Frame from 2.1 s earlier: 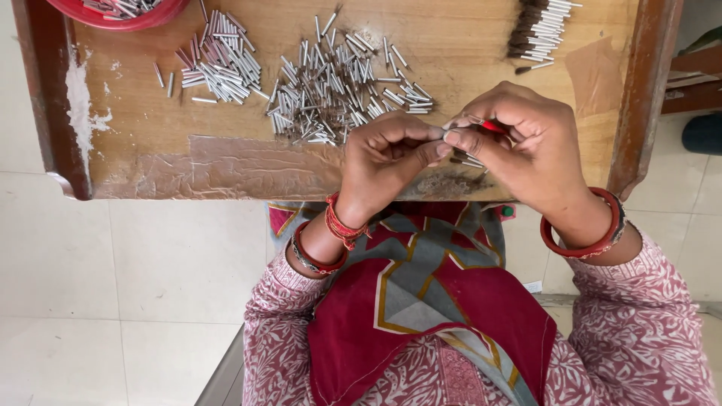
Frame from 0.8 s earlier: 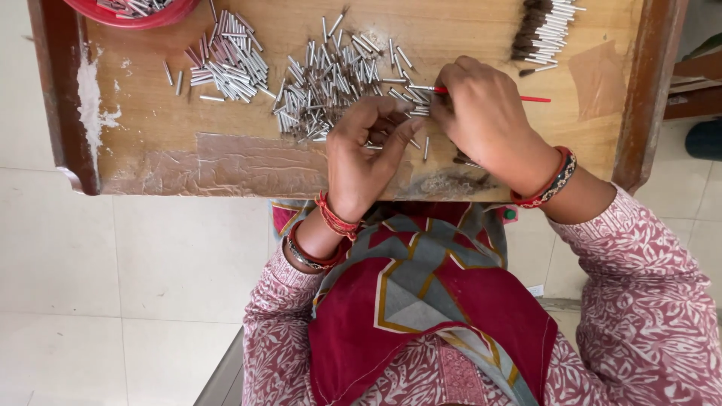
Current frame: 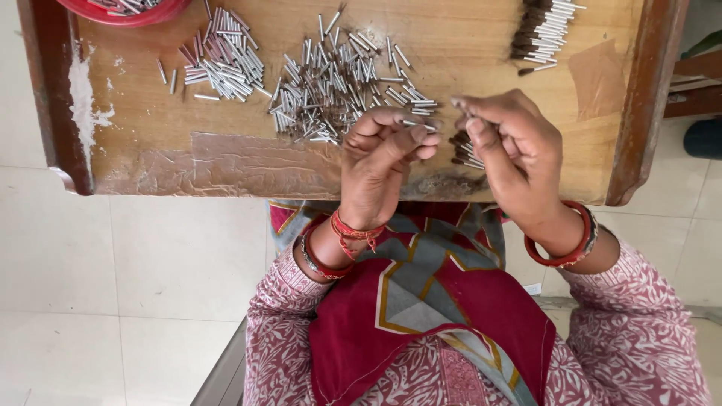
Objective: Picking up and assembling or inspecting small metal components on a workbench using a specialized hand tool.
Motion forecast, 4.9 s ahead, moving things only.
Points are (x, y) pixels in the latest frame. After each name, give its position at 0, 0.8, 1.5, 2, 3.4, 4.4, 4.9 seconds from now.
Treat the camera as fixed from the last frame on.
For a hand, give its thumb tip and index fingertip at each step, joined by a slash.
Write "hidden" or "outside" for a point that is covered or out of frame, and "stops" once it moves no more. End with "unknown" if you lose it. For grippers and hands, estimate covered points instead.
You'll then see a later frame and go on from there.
red-handled tool with metal tip: (474, 121) (487, 127) (483, 137) (446, 96) (474, 132) (497, 130) (459, 100)
small metal ferrule with bristles: (417, 125) (438, 125) (460, 165) hidden hidden hidden hidden
small metal ferrule with bristles: hidden hidden hidden hidden (413, 102) (473, 156) hidden
left hand: (408, 132)/(407, 119) (431, 142)/(434, 125) (440, 188)/(454, 174) (429, 143)/(422, 135) (411, 121)/(410, 101) (433, 194)/(449, 182) (430, 122)/(407, 85)
right hand: (475, 124)/(465, 104) (463, 137)/(466, 119) (462, 151)/(466, 151) (438, 108)/(441, 93) (465, 137)/(460, 127) (476, 147)/(496, 139) (447, 115)/(459, 101)

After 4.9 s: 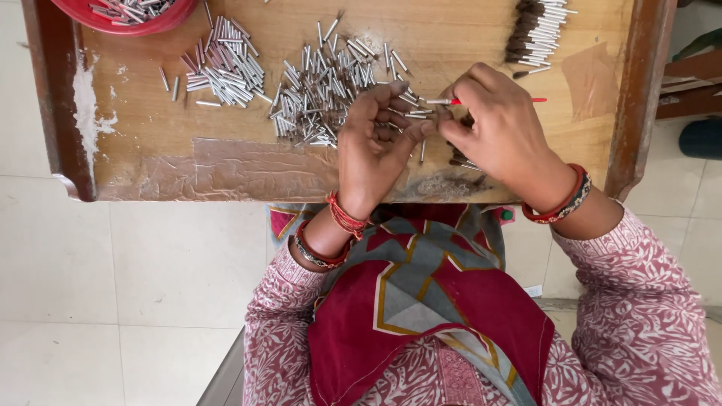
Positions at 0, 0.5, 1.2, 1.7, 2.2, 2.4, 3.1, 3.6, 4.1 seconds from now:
red-handled tool with metal tip: (456, 101) (464, 91) (464, 141) (491, 121) (487, 145) (478, 116) (472, 65) (464, 129) (469, 129)
small metal ferrule with bristles: (438, 117) (439, 140) (409, 104) (447, 133) (473, 167) hidden hidden hidden hidden
small metal ferrule with bristles: hidden hidden hidden hidden hidden hidden (434, 110) (424, 110) (413, 99)
left hand: (426, 123)/(404, 87) (432, 145)/(437, 133) (408, 123)/(404, 107) (442, 151)/(443, 137) (432, 197)/(454, 183) (435, 177)/(439, 162) (418, 117)/(420, 105) (415, 115)/(420, 103) (410, 118)/(409, 100)
right hand: (444, 117)/(456, 102) (467, 95)/(440, 72) (459, 147)/(456, 135) (453, 133)/(465, 128) (473, 158)/(490, 150) (464, 129)/(463, 116) (475, 71)/(447, 72) (461, 131)/(452, 117) (463, 135)/(460, 122)

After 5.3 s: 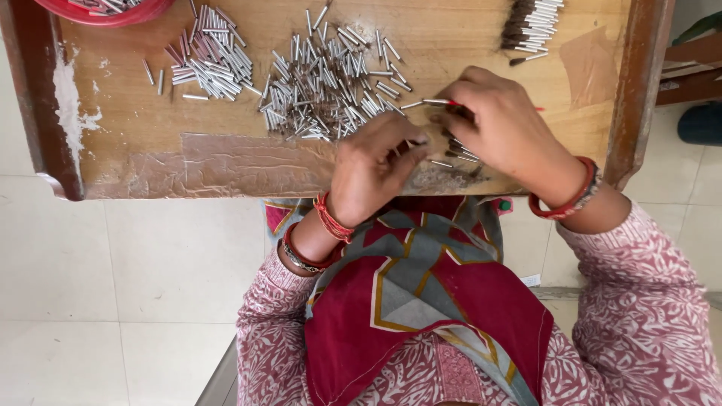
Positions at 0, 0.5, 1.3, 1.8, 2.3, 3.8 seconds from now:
red-handled tool with metal tip: (455, 104) (475, 112) (448, 138) (478, 122) (474, 131) (470, 140)
small metal ferrule with bristles: (413, 105) (417, 122) (419, 124) (436, 130) (448, 157) hidden
left hand: (422, 152)/(420, 137) (406, 130)/(406, 119) (406, 135)/(403, 122) (429, 149)/(429, 137) (424, 172)/(441, 153) (411, 137)/(412, 124)
right hand: (442, 118)/(445, 105) (444, 113)/(436, 95) (448, 142)/(446, 130) (441, 135)/(449, 130) (452, 145)/(459, 141) (475, 139)/(467, 124)

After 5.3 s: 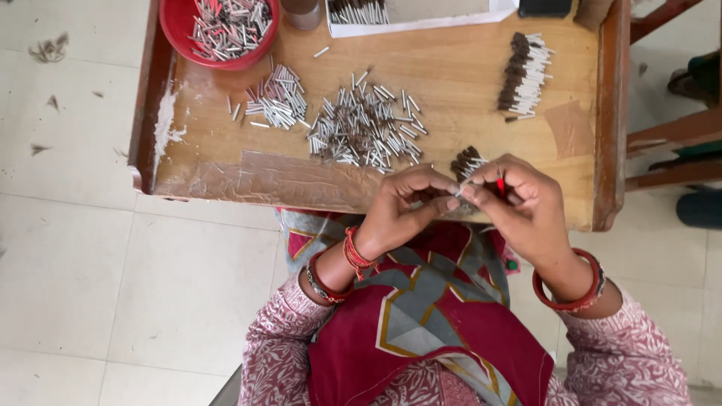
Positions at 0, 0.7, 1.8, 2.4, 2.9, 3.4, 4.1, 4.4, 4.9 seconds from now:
red-handled tool with metal tip: (501, 186) (494, 144) (446, 183) (468, 159) (461, 205) (480, 200) (477, 200) (484, 187) (455, 195)
small metal ferrule with bristles: hidden hidden hidden (454, 204) (432, 187) (436, 189) (453, 220) hidden hidden
left hand: (454, 203)/(456, 189) (431, 131)/(437, 120) (399, 174)/(397, 156) (445, 210)/(449, 200) (427, 195)/(426, 183) (431, 202)/(432, 188) (437, 227)/(450, 218) (425, 231)/(429, 221) (424, 195)/(419, 183)
right hand: (472, 190)/(476, 184) (482, 152)/(491, 145) (442, 194)/(451, 188) (472, 164)/(445, 149) (461, 207)/(457, 196) (461, 204)/(461, 191) (456, 212)/(463, 213) (468, 198)/(474, 187) (438, 201)/(443, 186)

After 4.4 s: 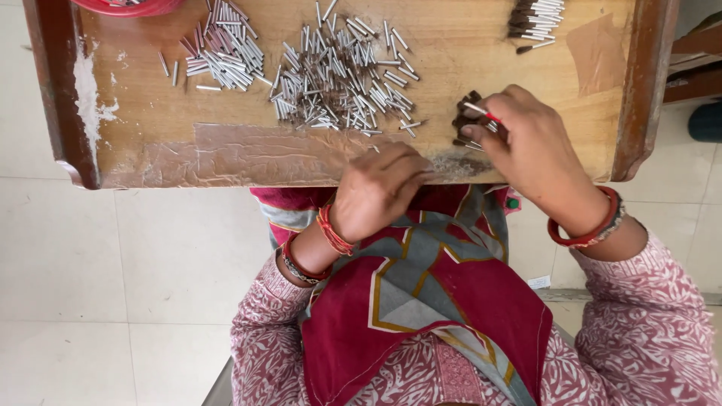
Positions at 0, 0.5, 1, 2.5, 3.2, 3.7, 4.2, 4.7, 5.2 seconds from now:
red-handled tool with metal tip: (492, 117) (455, 132) (461, 122) (485, 131) (423, 93) (465, 64) (460, 126) (492, 124) (494, 120)
small metal ferrule with bristles: hidden hidden hidden hidden hidden (432, 108) (424, 109) (429, 112) (450, 126)
left hand: (421, 177)/(425, 166) (418, 134)/(411, 119) (406, 130)/(409, 119) (434, 170)/(445, 160) (404, 117)/(390, 106) (419, 116)/(421, 104) (416, 118)/(418, 105) (425, 131)/(427, 112) (444, 147)/(444, 127)
right hand: (471, 133)/(480, 118) (434, 140)/(440, 121) (466, 129)/(456, 110) (456, 149)/(459, 144) (422, 104)/(434, 97) (471, 69)/(460, 95) (465, 129)/(456, 115) (471, 128)/(470, 113) (456, 135)/(466, 124)

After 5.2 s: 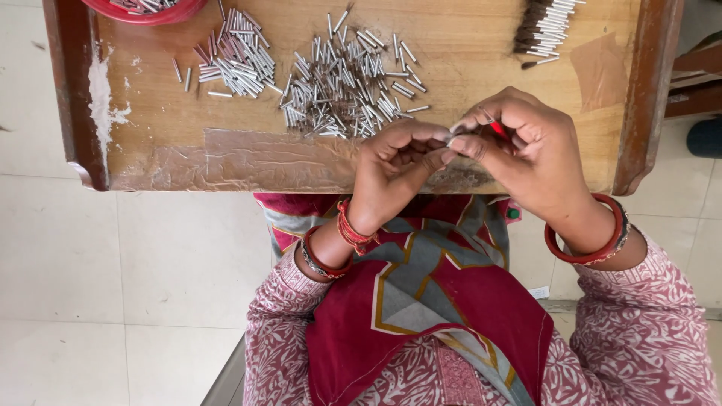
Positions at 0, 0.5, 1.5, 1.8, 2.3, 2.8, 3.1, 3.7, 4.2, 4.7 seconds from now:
red-handled tool with metal tip: (496, 127) (507, 112) (466, 100) (460, 140) (486, 136) (494, 125) (492, 136) (438, 66) (498, 86) (473, 132)
small metal ferrule with bristles: hidden hidden (443, 142) (423, 124) (430, 122) (450, 135) (469, 162) hidden hidden hidden
left hand: (446, 153)/(447, 134) (452, 192)/(451, 172) (432, 148)/(433, 136) (419, 133)/(419, 122) (424, 139)/(425, 124) (445, 154)/(444, 136) (441, 185)/(458, 169) (417, 115)/(405, 107) (422, 105)/(420, 97) (427, 120)/(431, 109)
right hand: (460, 142)/(469, 131) (481, 130)/(504, 120) (469, 101)/(440, 82) (466, 144)/(456, 133) (467, 139)/(464, 124) (460, 137)/(472, 130) (476, 145)/(477, 142) (435, 85)/(446, 77) (470, 86)/(477, 81) (475, 136)/(469, 119)

